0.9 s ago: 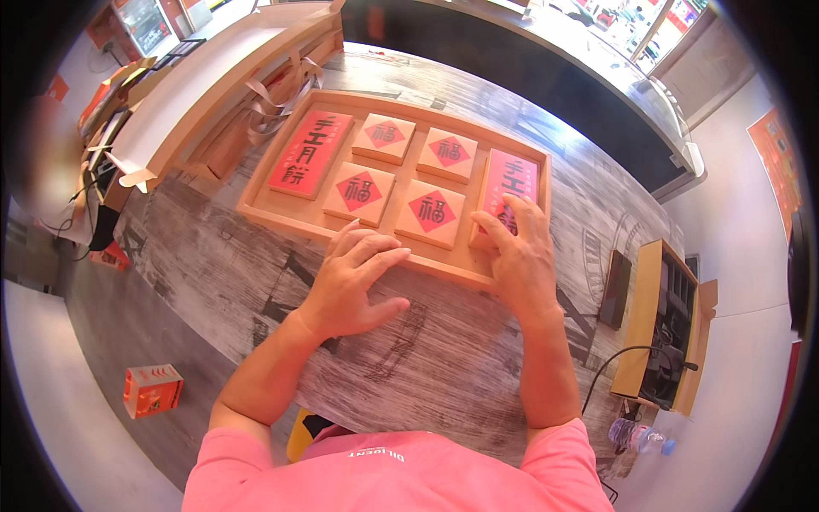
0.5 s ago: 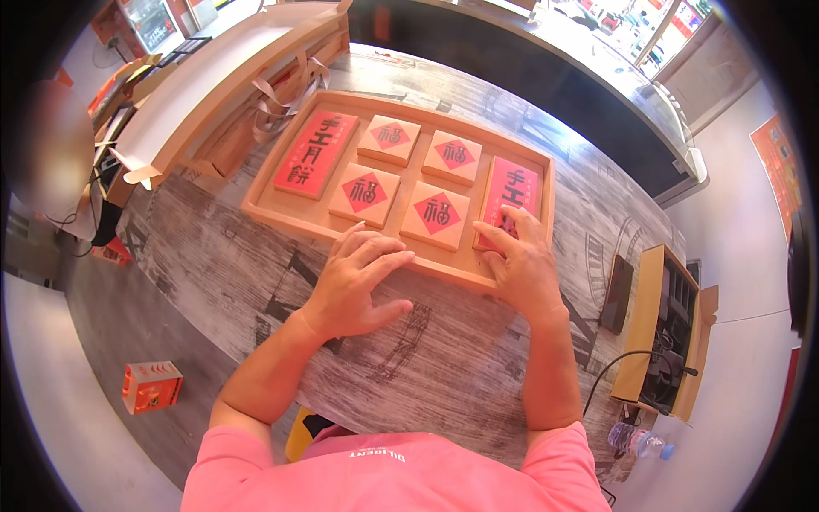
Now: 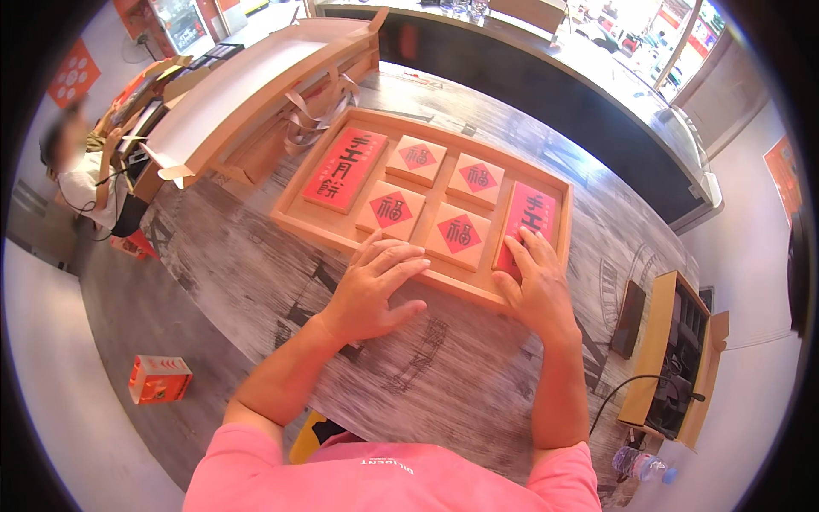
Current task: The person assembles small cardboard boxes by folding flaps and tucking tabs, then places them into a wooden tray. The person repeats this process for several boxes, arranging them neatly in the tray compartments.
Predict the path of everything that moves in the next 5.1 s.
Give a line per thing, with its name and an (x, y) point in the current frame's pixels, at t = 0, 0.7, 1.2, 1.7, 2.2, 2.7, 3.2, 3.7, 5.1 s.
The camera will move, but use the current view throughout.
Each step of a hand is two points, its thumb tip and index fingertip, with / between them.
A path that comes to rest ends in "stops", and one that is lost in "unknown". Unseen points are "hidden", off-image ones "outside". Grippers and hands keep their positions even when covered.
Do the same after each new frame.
large cardboard box lid with white interior: (256, 87) (256, 87) (256, 87) (256, 87) (272, 58) (451, 168) (458, 187) (469, 183) (471, 186)
left hand: (422, 301)/(422, 259) (367, 230)/(353, 200) (374, 232)/(372, 212) (275, 161)/(258, 125) (240, 142)/(226, 122) (460, 316)/(467, 271) (344, 282)/(342, 265) (329, 217)/(326, 180) (368, 265)/(366, 250)
right hand: (499, 275)/(513, 239) (485, 312)/(513, 252) (483, 300)/(478, 255) (481, 276)/(491, 237) (475, 277)/(492, 238) (495, 265)/(521, 224) (541, 265)/(563, 230) (490, 333)/(503, 294) (539, 309)/(541, 309)

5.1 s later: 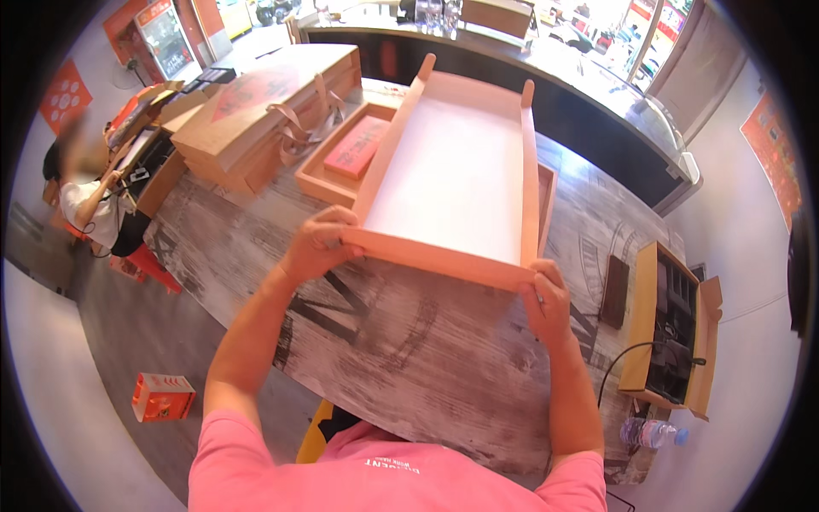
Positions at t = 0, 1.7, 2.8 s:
large cardboard box lid with white interior: (450, 177) (433, 188) (423, 205)
left hand: (363, 253)/(360, 240) (337, 327)/(332, 323) (349, 345)/(345, 344)
right hand: (524, 283)/(526, 283) (494, 347)/(497, 343) (481, 356)/(477, 355)

